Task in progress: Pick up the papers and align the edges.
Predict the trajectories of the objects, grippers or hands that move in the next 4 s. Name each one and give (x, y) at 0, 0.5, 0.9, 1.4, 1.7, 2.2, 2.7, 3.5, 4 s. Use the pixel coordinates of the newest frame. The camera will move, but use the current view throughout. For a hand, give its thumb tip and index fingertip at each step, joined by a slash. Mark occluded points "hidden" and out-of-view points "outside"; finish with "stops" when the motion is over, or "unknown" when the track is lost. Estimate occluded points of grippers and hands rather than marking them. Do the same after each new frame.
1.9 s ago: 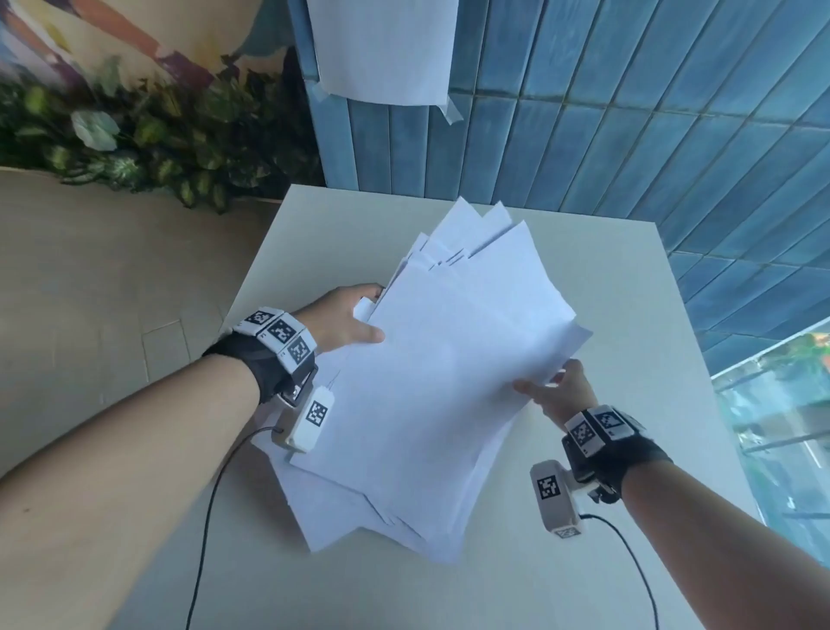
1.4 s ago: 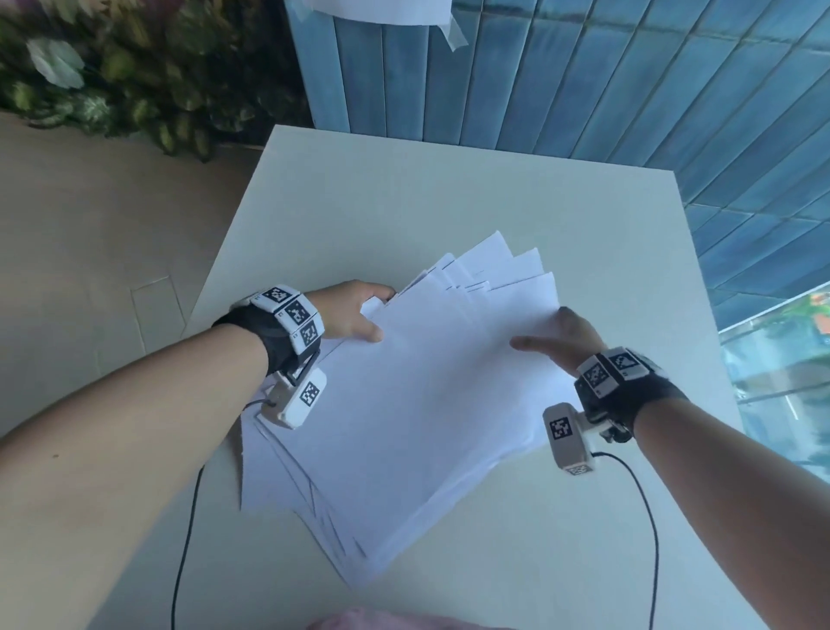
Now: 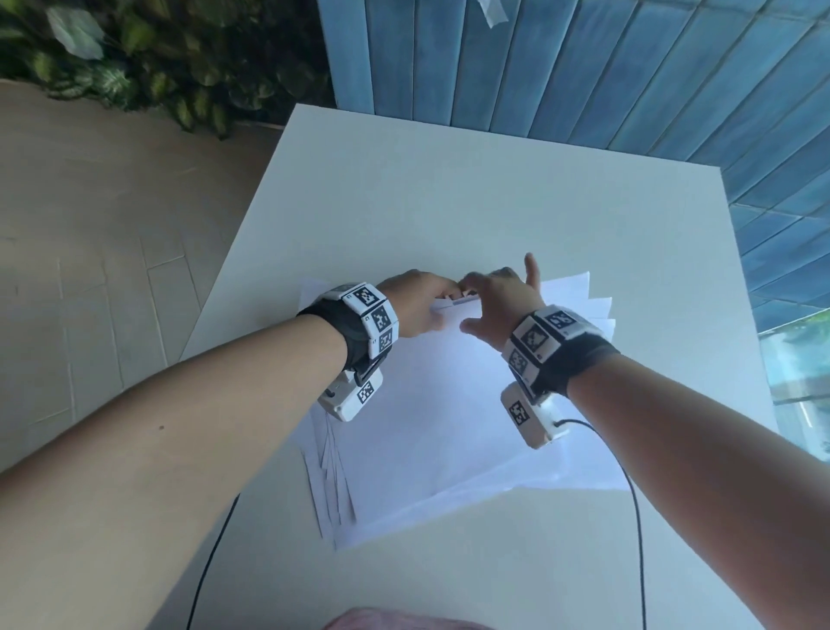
stack of white papers: (447, 396) (454, 401) (473, 422) (481, 424) (486, 416) (481, 425) (474, 421) (466, 396) (462, 391)
left hand: (440, 320)/(455, 300) (389, 318)/(359, 256) (386, 354)/(362, 315) (373, 346)/(357, 319) (400, 361)/(359, 316) (383, 338)/(383, 303) (348, 344)/(349, 340) (402, 325)/(360, 294) (378, 349)/(373, 331)
right hand: (467, 316)/(459, 284) (509, 334)/(505, 310) (490, 354)/(503, 313) (499, 346)/(504, 324) (509, 343)/(517, 331) (499, 348)/(506, 321) (493, 336)/(504, 325) (483, 305)/(491, 300) (477, 302)/(480, 283)

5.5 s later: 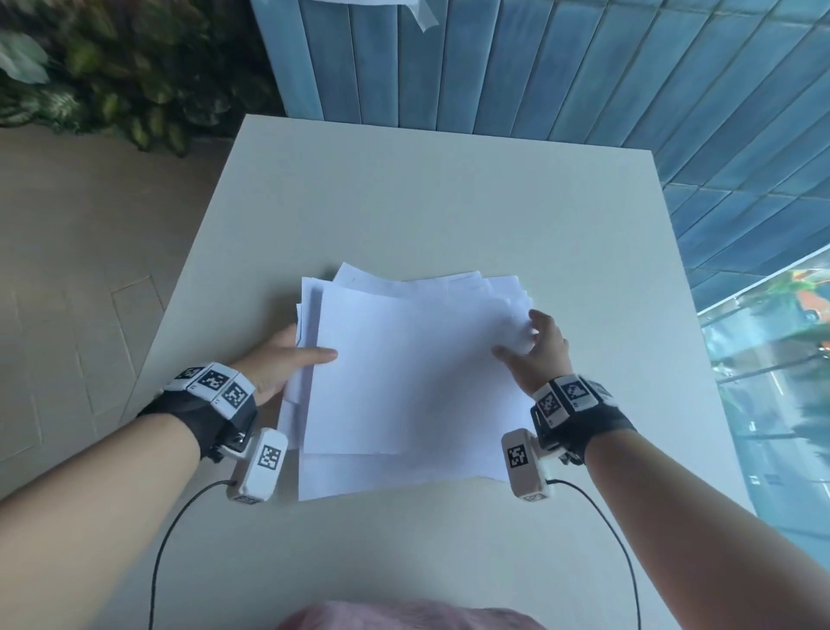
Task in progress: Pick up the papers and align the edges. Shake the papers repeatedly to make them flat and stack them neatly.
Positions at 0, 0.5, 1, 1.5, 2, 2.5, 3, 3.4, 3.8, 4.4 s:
stack of white papers: (415, 383) (419, 389) (423, 388) (427, 361) (436, 260) (431, 300) (438, 348) (433, 396) (428, 450) (432, 474)
left hand: (336, 355)/(339, 329) (351, 367)/(344, 332) (351, 355)/(340, 343) (337, 340)/(347, 305) (329, 263)/(327, 250) (347, 275)/(309, 211) (335, 282)/(325, 234) (344, 328)/(346, 277) (343, 368)/(345, 344) (356, 429)/(330, 389)
right hand: (497, 345)/(532, 312) (483, 365)/(523, 325) (489, 368)/(526, 342) (501, 342)/(552, 313) (535, 273)/(542, 254) (526, 292)/(554, 254) (523, 296)/(538, 279) (512, 353)/(522, 332) (494, 418)/(514, 381) (513, 429)/(535, 418)

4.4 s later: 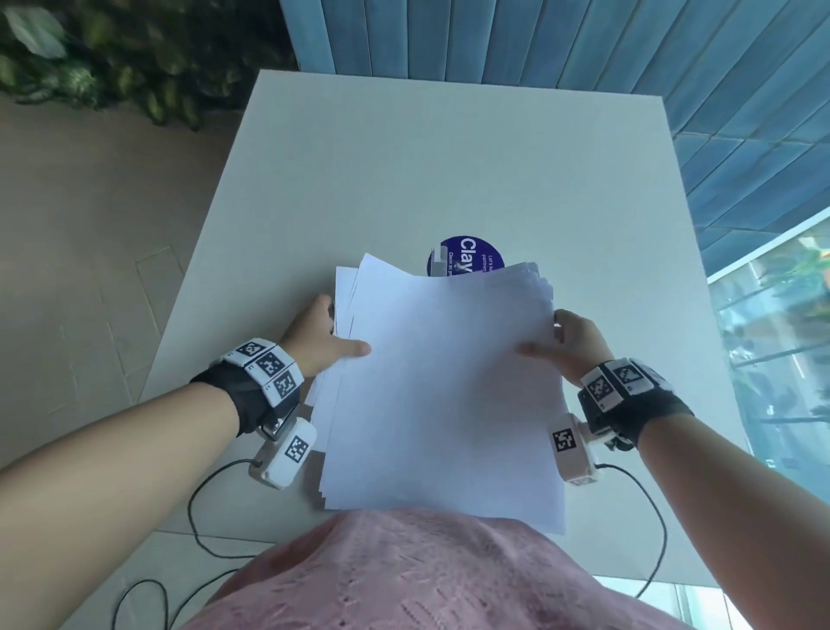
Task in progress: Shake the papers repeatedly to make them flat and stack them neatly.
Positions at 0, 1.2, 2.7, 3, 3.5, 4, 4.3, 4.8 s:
stack of white papers: (441, 390) (443, 286) (424, 179) (419, 197) (424, 202) (425, 209) (425, 184) (421, 197)
left hand: (371, 350)/(346, 316) (358, 280)/(355, 257) (333, 206)/(296, 154) (330, 200)/(298, 159) (348, 219)/(324, 197) (346, 233)/(325, 199) (343, 209)/(331, 185) (336, 207)/(332, 196)
right hand: (517, 350)/(537, 340) (510, 283)/(520, 266) (504, 218)/(523, 208) (503, 217)/(527, 188) (509, 221)/(522, 212) (502, 225)/(517, 210) (508, 211)/(523, 198) (507, 212)/(519, 193)

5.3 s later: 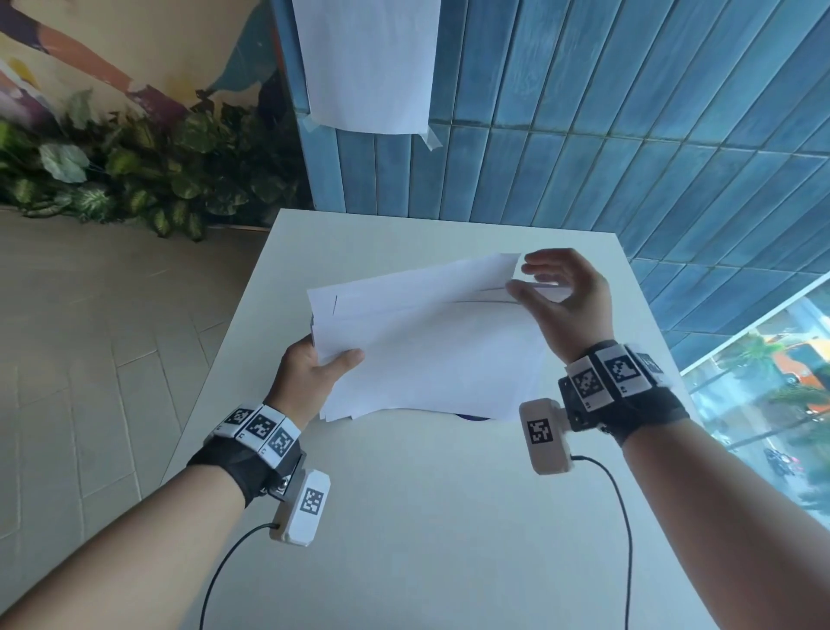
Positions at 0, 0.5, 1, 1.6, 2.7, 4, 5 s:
stack of white papers: (432, 342) (422, 358) (415, 398) (411, 443) (411, 445) (431, 349) (447, 341)
left hand: (357, 352)/(355, 342) (359, 353)/(359, 340) (346, 385)/(350, 362) (340, 424)/(342, 409) (339, 436)/(340, 427) (349, 357)/(343, 340) (371, 333)/(337, 308)
right hand: (510, 282)/(527, 262) (463, 281)/(462, 282) (472, 309)/(478, 310) (492, 360)/(495, 363) (535, 447)/(533, 437) (504, 357)/(511, 342) (517, 357)/(530, 336)

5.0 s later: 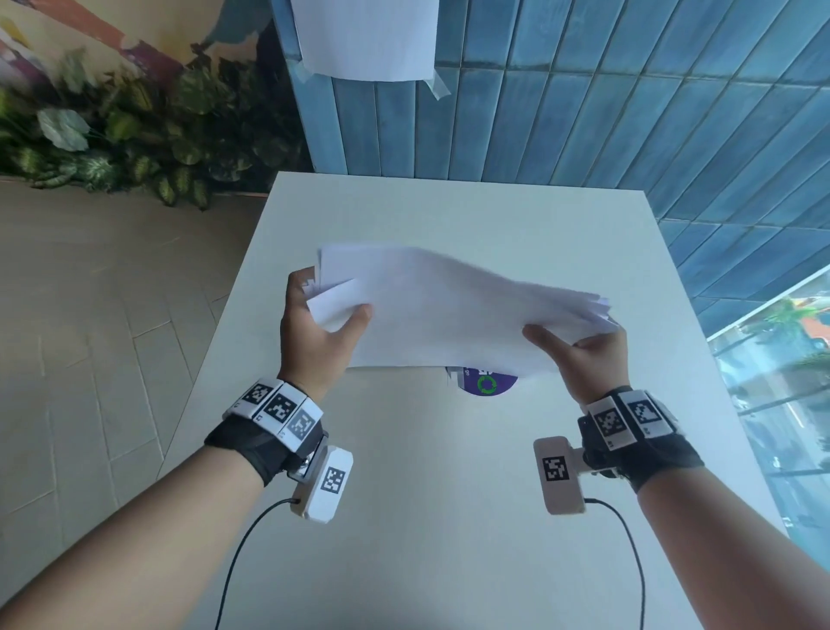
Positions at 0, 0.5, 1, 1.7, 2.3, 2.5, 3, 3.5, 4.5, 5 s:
stack of white papers: (451, 314) (443, 306) (451, 291) (440, 308) (425, 333) (442, 310) (458, 310) (469, 267) (449, 303) (454, 267)
left hand: (369, 307)/(331, 280) (370, 286)/(329, 266) (363, 291)/(328, 262) (360, 269)/(355, 247) (412, 252)/(427, 223) (343, 241)/(275, 170) (389, 316)/(376, 286) (404, 289)/(392, 262) (376, 312)/(351, 275) (375, 275)/(359, 245)
right hand: (529, 331)/(544, 308) (516, 310)/(538, 278) (529, 293)/(551, 275) (533, 302)/(587, 265) (463, 299)/(475, 299) (491, 295)/(500, 285) (498, 298)/(515, 310) (530, 275)/(546, 264) (502, 318)/(540, 269) (508, 283)/(516, 273)

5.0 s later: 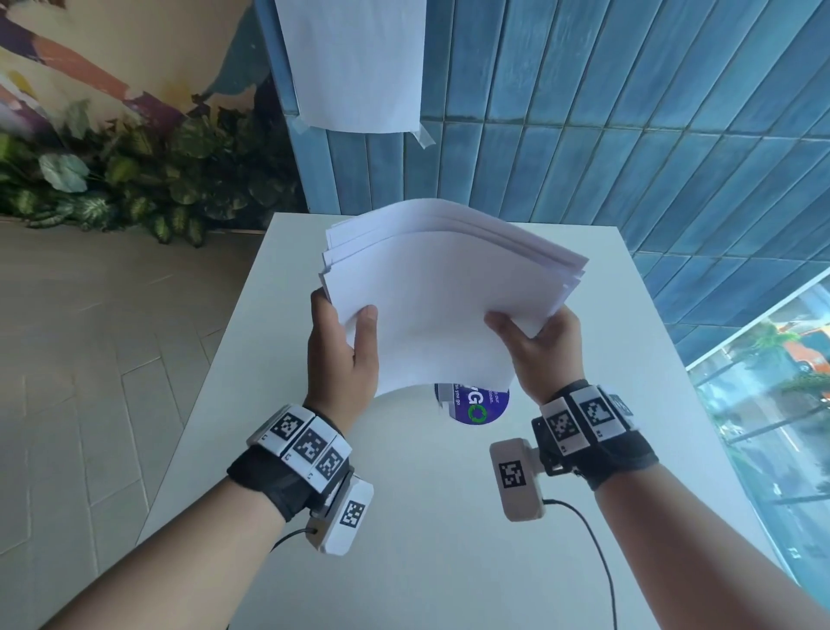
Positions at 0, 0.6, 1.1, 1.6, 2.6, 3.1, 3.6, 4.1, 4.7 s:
stack of white papers: (441, 301) (436, 319) (433, 340) (432, 324) (437, 346) (439, 352) (435, 352) (435, 347) (415, 322)
left hand: (368, 310)/(353, 284) (373, 326)/(358, 307) (381, 340)/(354, 307) (379, 319)/(365, 299) (349, 324)/(338, 314) (365, 340)/(347, 318) (362, 357)/(344, 330) (361, 345)/(354, 326) (400, 273)/(405, 251)
right hand: (492, 316)/(499, 306) (489, 329)/(500, 311) (481, 340)/(508, 310) (470, 334)/(481, 324) (502, 321)/(515, 320) (496, 356)/(513, 333) (494, 361)/(509, 345) (497, 363)/(516, 346) (453, 307)/(459, 302)

